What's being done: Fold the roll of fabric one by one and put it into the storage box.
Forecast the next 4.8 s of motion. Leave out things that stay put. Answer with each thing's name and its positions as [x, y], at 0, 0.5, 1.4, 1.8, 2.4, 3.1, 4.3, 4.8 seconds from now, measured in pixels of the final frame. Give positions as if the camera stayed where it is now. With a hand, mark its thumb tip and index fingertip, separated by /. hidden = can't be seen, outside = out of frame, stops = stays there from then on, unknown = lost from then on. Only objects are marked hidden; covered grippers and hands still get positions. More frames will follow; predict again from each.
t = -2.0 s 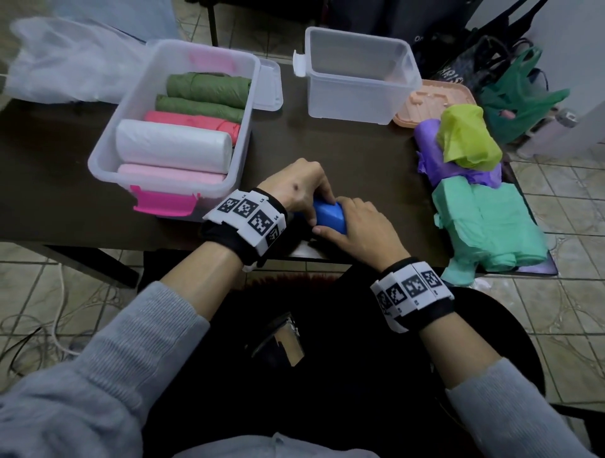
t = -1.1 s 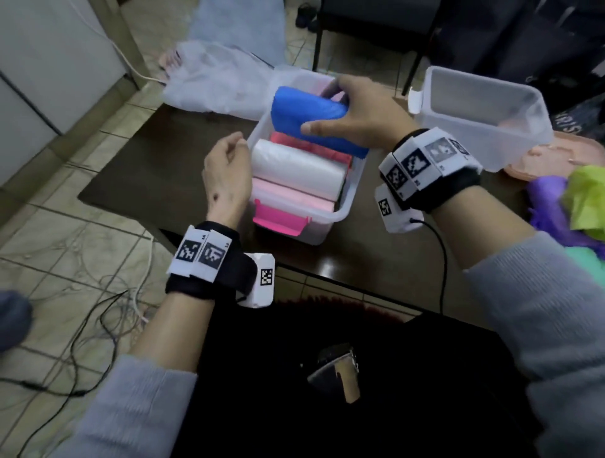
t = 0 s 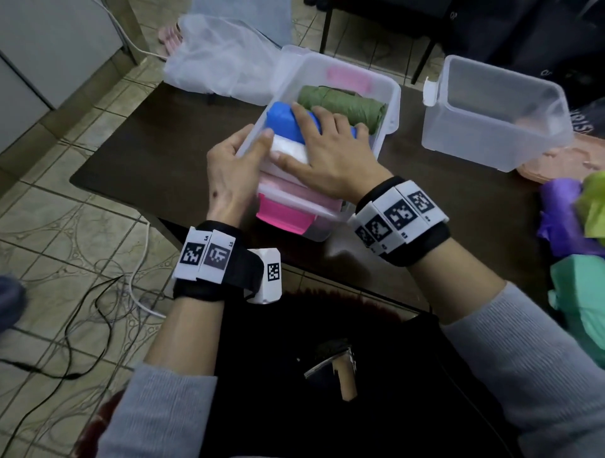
yellow-green fabric roll: [594, 204] [594, 204] [598, 201] [591, 191] [431, 224] [440, 221] [413, 270] [408, 268]
left hand: [268, 127]/[274, 124] [274, 132]/[264, 121] [432, 253]/[424, 222] [431, 254]/[424, 226] [409, 250]/[407, 213] [420, 253]/[410, 222] [500, 155]/[488, 149] [453, 243]/[451, 214]
right hand: [275, 152]/[296, 103] [276, 153]/[296, 105] outside [588, 212]/outside [448, 248]/[457, 219] [432, 238]/[449, 217] [439, 304]/[435, 264] [439, 303]/[433, 266]

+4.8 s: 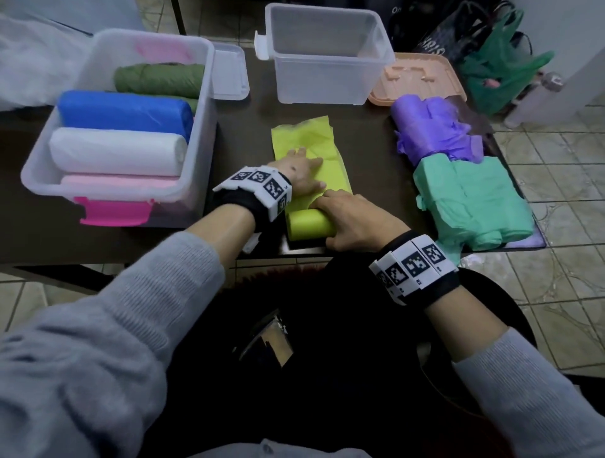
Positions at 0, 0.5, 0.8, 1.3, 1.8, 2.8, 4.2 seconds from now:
yellow-green fabric roll: [314, 222] [307, 221] [307, 215] [311, 204] [307, 198] [313, 197] [306, 193]
left hand: [324, 183]/[319, 157] [317, 185]/[318, 155] [313, 165]/[309, 151] [307, 222]/[308, 191] [295, 216]/[303, 187] [304, 217]/[310, 182] [302, 193]/[305, 175]
right hand: [324, 241]/[313, 209] [311, 243]/[301, 211] [310, 234]/[311, 195] [310, 212]/[313, 192] [320, 221]/[318, 202] [327, 204]/[321, 183] [311, 222]/[318, 186]

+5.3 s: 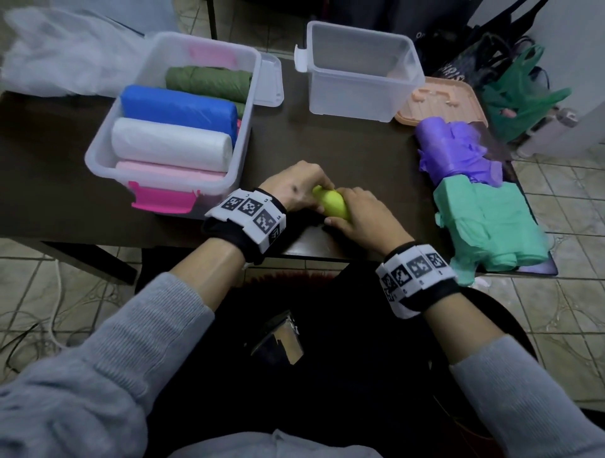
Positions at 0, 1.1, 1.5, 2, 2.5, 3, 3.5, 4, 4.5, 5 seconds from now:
yellow-green fabric roll: [330, 202] [190, 56] [181, 82] [164, 91] [165, 92] [180, 93] stops
mint green fabric roll: [459, 217] [459, 217] [459, 217] [459, 217] [459, 217] [459, 217] [459, 217] [482, 210] [435, 218] [392, 218]
left hand: [322, 209]/[332, 184] [101, 111]/[128, 133] [84, 131]/[104, 131] [92, 121]/[113, 126] [91, 117]/[118, 129] [93, 109]/[79, 79] [349, 212]/[352, 189] [347, 217]/[347, 196] [348, 218]/[348, 196] [323, 201]/[327, 185]
right hand: [325, 219]/[336, 191] [177, 71]/[192, 38] [167, 82]/[182, 69] [138, 108]/[133, 83] [165, 95]/[156, 89] [191, 86]/[181, 63] [429, 183]/[460, 166] [441, 220]/[477, 195] [409, 196]/[419, 188] [364, 210]/[387, 202]

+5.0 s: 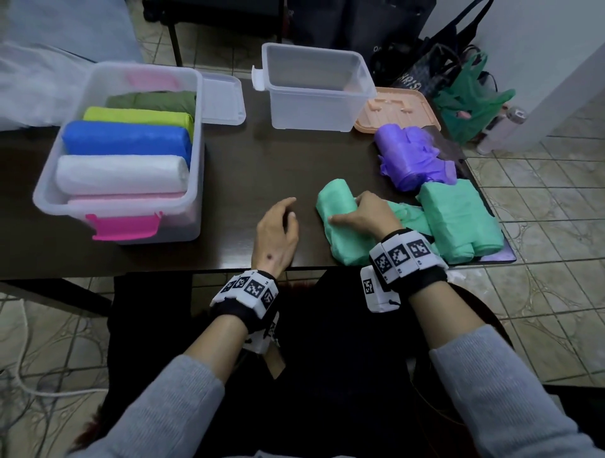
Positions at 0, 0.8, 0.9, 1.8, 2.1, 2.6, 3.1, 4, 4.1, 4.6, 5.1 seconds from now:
mint green fabric roll: [344, 222] [308, 229] [307, 232] [305, 240] [304, 240] [302, 238] [299, 237] [301, 231] [302, 229] [303, 214] [303, 211]
left hand: [290, 212]/[292, 196] [297, 197]/[295, 196] [293, 198]/[296, 192] [308, 205]/[300, 184] [313, 208]/[291, 172] [304, 186]/[287, 162] [310, 199]/[285, 162] [297, 178]/[296, 163] [295, 179]/[303, 175] [295, 236]/[290, 207] [286, 219]/[284, 207]
right hand: [330, 217]/[352, 206] [320, 249]/[301, 221] [315, 253]/[298, 221] [301, 274]/[294, 227] [306, 272]/[292, 227] [304, 273]/[294, 230] [303, 268]/[292, 229] [302, 251]/[301, 213] [303, 246]/[303, 216] [302, 212]/[305, 202] [304, 226]/[305, 198]

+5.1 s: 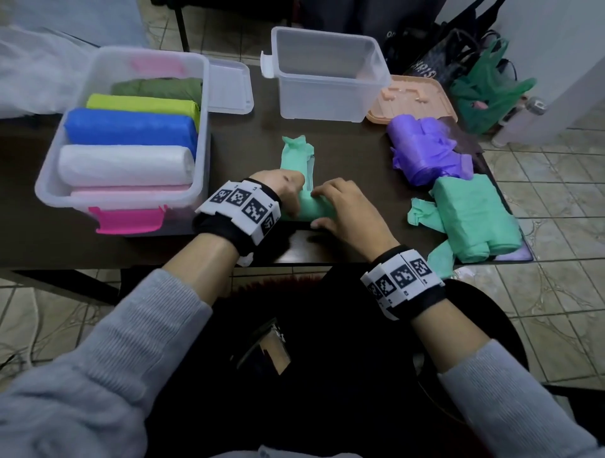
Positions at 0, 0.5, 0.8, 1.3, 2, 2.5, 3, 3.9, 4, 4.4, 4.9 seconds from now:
mint green fabric roll: [311, 206] [310, 201] [311, 209] [323, 215] [319, 199] [321, 210] [305, 203] [179, 23] [144, 1] [122, 68] [132, 85]
left hand: [293, 213]/[292, 200] [296, 203]/[304, 180] [290, 200]/[308, 192] [299, 210]/[310, 190] [303, 208]/[306, 192] [289, 209]/[301, 192] [289, 210]/[304, 193] [55, 25]/[61, 44] [62, 26]/[73, 68] [71, 13]/[92, 77] [100, 69]/[96, 79]
right hand: [312, 221]/[313, 192] [316, 222]/[312, 183] [313, 225]/[312, 205] [318, 212]/[319, 194] [307, 219]/[320, 186] [304, 223]/[320, 182] [293, 223]/[300, 189] [137, 24]/outside [93, 0]/outside [113, 87]/[118, 52] [126, 78]/[135, 66]

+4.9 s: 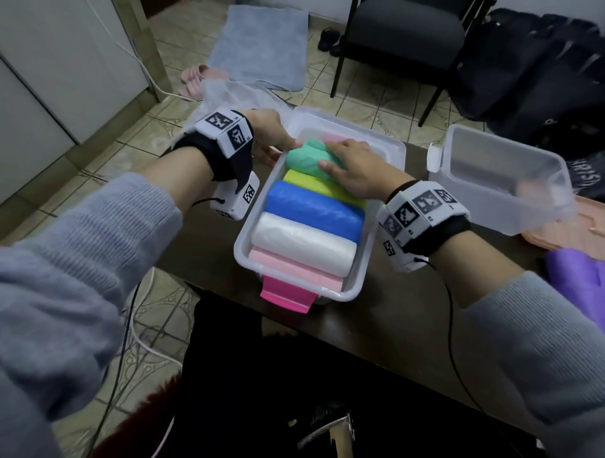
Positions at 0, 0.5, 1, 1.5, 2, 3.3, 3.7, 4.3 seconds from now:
mint green fabric roll: [319, 161] [328, 165] [335, 170] stops
empty clear plastic box: [503, 179] [503, 179] [503, 179] [503, 179] [503, 179] [499, 186] [500, 188] [495, 236]
left hand: [301, 145]/[292, 149] [304, 150]/[284, 154] [292, 177]/[279, 171] [306, 222]/[302, 189] [305, 224]/[301, 189] [432, 326]/[422, 286] [434, 326]/[423, 286] [434, 327]/[412, 284]
right hand: [321, 161]/[326, 146] [345, 179]/[345, 155] [336, 198]/[334, 173] [321, 227]/[327, 195] [320, 228]/[326, 196] [544, 213]/[540, 212] [548, 218]/[544, 214] [555, 278]/[554, 273]

